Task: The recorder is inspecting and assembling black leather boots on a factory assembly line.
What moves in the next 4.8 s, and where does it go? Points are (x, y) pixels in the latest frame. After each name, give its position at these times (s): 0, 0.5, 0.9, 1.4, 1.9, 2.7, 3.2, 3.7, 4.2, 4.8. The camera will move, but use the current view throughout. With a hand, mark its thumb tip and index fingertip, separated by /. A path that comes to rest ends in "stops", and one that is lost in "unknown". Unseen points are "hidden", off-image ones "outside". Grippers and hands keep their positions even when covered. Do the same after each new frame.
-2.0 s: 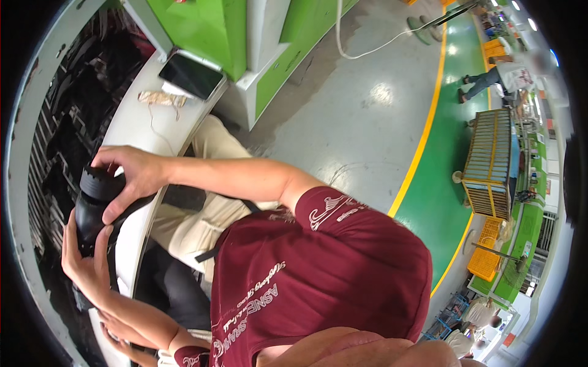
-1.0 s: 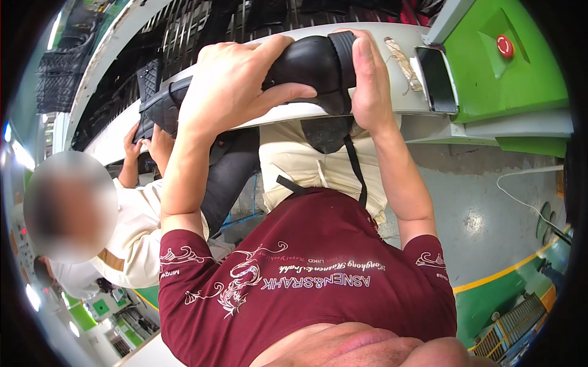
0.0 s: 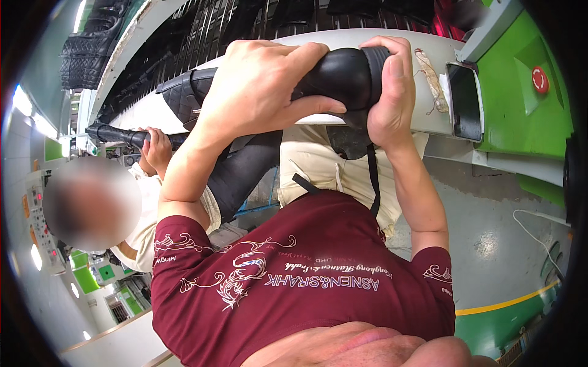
black leather boot: (303, 81) (289, 95) (297, 88) (316, 103) (319, 94) (329, 77) (329, 64) (336, 63) (376, 61) (257, 32)
left hand: (331, 109)/(323, 50) (317, 116)/(308, 74) (286, 117)/(300, 97) (328, 132)/(297, 97) (324, 130)/(297, 94) (324, 112)/(313, 84) (325, 109)/(312, 87) (330, 114)/(318, 93) (340, 149)/(312, 116) (271, 66)/(245, 54)
right hand: (384, 58)/(368, 47) (353, 79)/(353, 49) (346, 124)/(336, 88) (349, 120)/(347, 110) (365, 124)/(352, 60) (341, 108)/(334, 90) (333, 107)/(334, 95) (344, 121)/(348, 78) (385, 75)/(387, 54) (370, 75)/(373, 63)

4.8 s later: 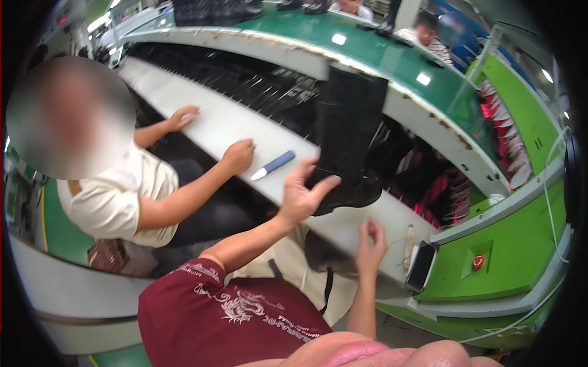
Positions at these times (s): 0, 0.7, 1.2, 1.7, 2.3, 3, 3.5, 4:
left hand: (334, 173)/(326, 150) (358, 31)/(352, 14) (265, 246)/(272, 241) (279, 244)/(283, 234) (281, 256)/(278, 253) (264, 258)/(262, 264) (265, 256)/(263, 263) (265, 263)/(260, 264)
right hand: (365, 220)/(371, 214) (362, 221)/(366, 216) (355, 214)/(356, 210) (357, 220)/(357, 218) (363, 225)/(363, 222) (360, 217)/(361, 216) (358, 219)/(360, 217) (366, 187)/(379, 175)

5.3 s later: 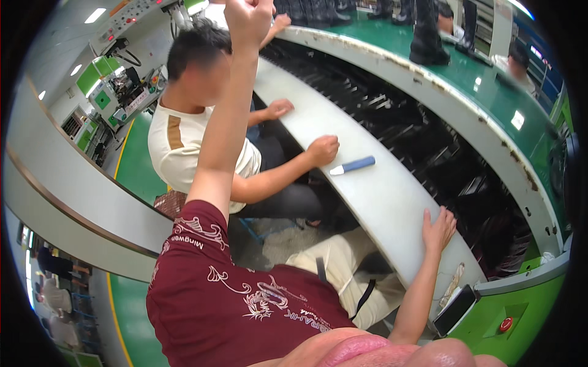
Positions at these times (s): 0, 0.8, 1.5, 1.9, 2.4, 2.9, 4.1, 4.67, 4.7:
black leather boot: hidden hidden hidden hidden hidden hidden (464, 248) (450, 274) (450, 280)
left hand: outside (295, 103)/(302, 105) outside (420, 155)/(420, 148) (396, 126)/(395, 100) (406, 120)/(402, 102) (480, 162)/(482, 154) unknown
right hand: (427, 212)/(444, 207) (434, 219)/(449, 214) (430, 214)/(445, 208) (430, 215)/(444, 211) (430, 216)/(443, 212) (430, 217)/(443, 210) (431, 248)/(442, 251) (418, 253)/(427, 251) (418, 255)/(427, 252)

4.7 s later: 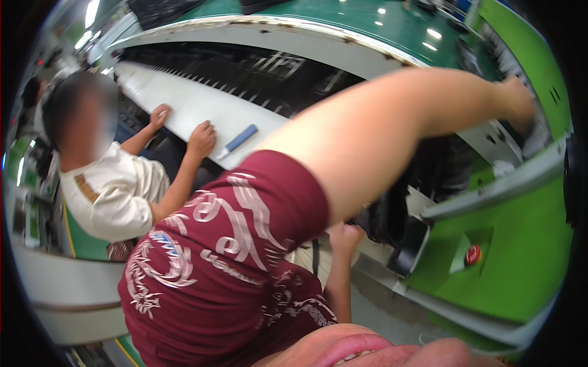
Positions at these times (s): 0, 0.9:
black leather boot: (386, 216) (396, 145)
right hand: (336, 205)/(346, 197) (332, 186)/(340, 177)

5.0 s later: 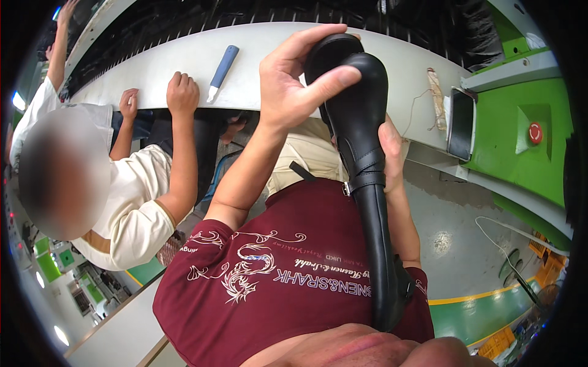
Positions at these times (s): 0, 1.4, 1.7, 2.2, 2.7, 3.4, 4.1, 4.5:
black leather boot: (369, 179) (360, 178) (362, 194) (361, 195) (386, 183) (380, 190) (364, 200) (389, 182)
black rubber boot sole: (326, 64) (332, 48) (344, 57) (337, 89) (347, 107) (309, 128) (340, 119) (349, 100)
left hand: (355, 73)/(340, 27) (356, 85)/(343, 40) (355, 92)/(347, 48) (319, 108)/(302, 70) (345, 145)/(340, 109) (327, 153)/(322, 116) (317, 163)/(317, 113) (323, 131)/(320, 93)
right hand: (388, 124)/(352, 105) (368, 120)/(341, 112) (366, 135)/(350, 118) (378, 147)/(385, 127) (396, 160)/(408, 128) (387, 158)/(395, 123) (374, 165)/(374, 146) (386, 136)/(386, 106)

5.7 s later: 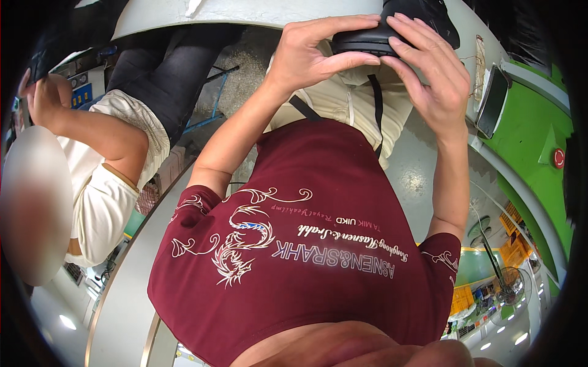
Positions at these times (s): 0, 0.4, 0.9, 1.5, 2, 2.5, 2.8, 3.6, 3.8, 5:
black leather boot: (413, 18) (412, 19) (400, 24) outside hidden outside outside (411, 5) (431, 7) outside
black rubber boot sole: (377, 50) (373, 51) (386, 56) (403, 51) (481, 92) (483, 40) (482, 47) (501, 63) (511, 74) (414, 62)
left hand: (371, 62)/(371, 23) (370, 63)/(371, 26) (373, 64)/(369, 34) (362, 54)/(354, 32) unknown
right hand: (387, 57)/(391, 32) (386, 54)/(396, 43) (402, 64)/(412, 32) (439, 11)/(439, 5) unknown

